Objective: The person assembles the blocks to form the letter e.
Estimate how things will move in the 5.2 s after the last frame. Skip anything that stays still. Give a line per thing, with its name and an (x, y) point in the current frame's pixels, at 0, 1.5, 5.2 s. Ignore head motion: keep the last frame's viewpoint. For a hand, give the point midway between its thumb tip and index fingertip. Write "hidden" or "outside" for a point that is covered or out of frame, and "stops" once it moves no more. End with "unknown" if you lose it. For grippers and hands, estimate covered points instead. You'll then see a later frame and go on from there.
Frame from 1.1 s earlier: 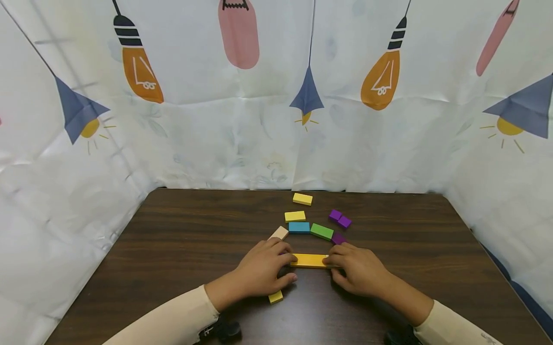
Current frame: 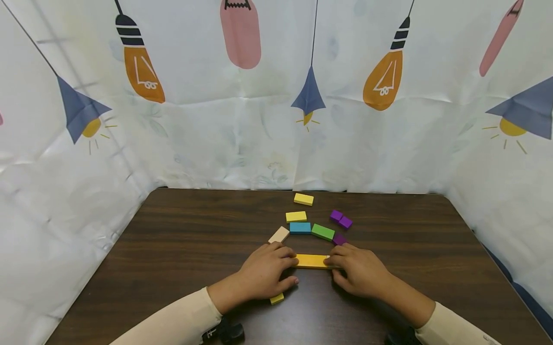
yellow rectangular block: (296, 217) (296, 217) (311, 223)
right hand: (317, 271) (324, 241) (304, 226)

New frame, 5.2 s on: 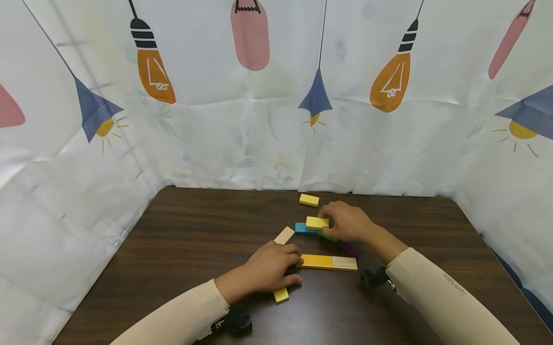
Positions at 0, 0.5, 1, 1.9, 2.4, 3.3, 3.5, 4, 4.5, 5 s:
yellow rectangular block: (317, 223) (320, 238) (325, 257) (321, 283) (315, 297) (303, 310) stops
right hand: (310, 227) (313, 244) (318, 262) (314, 290) (308, 303) (295, 319) (292, 320) (289, 321) (288, 320) (295, 289)

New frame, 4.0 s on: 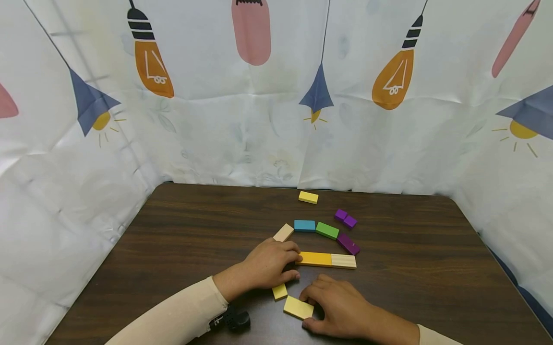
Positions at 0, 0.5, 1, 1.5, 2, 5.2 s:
right hand: (288, 318) (288, 318) (295, 286) (302, 250) (304, 227) unknown

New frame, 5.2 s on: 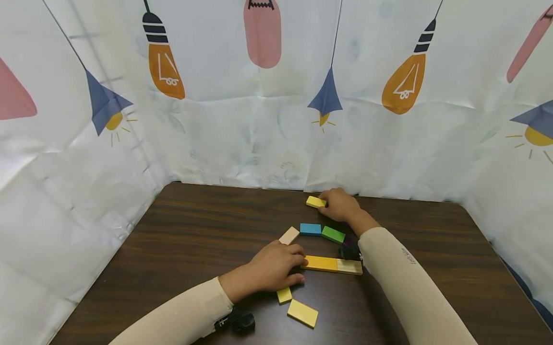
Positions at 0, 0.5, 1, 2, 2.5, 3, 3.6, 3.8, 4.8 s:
yellow rectangular block: hidden hidden (328, 214) (333, 237) (338, 249) (338, 260) (341, 271) (340, 276) (338, 293)

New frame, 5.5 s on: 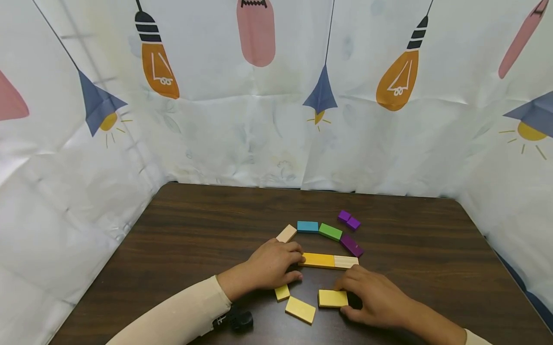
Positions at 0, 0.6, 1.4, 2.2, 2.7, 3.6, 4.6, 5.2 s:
yellow rectangular block: (333, 299) (333, 307) (332, 313) stops
right hand: (325, 305) (323, 312) (323, 320) (323, 315) (332, 282) (343, 237) (343, 225) (344, 227)

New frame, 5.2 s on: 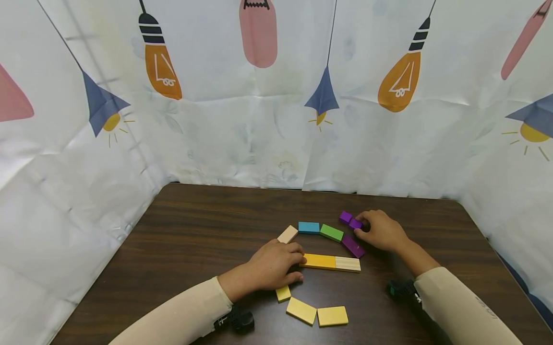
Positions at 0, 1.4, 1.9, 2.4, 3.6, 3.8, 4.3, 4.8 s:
small purple cube: (356, 224) (362, 250) (362, 260) (360, 270) (356, 289) (355, 292) (355, 299) (354, 307)
right hand: (345, 228) (352, 255) (351, 265) (350, 275) (346, 295) (345, 297) (344, 305) (342, 313)

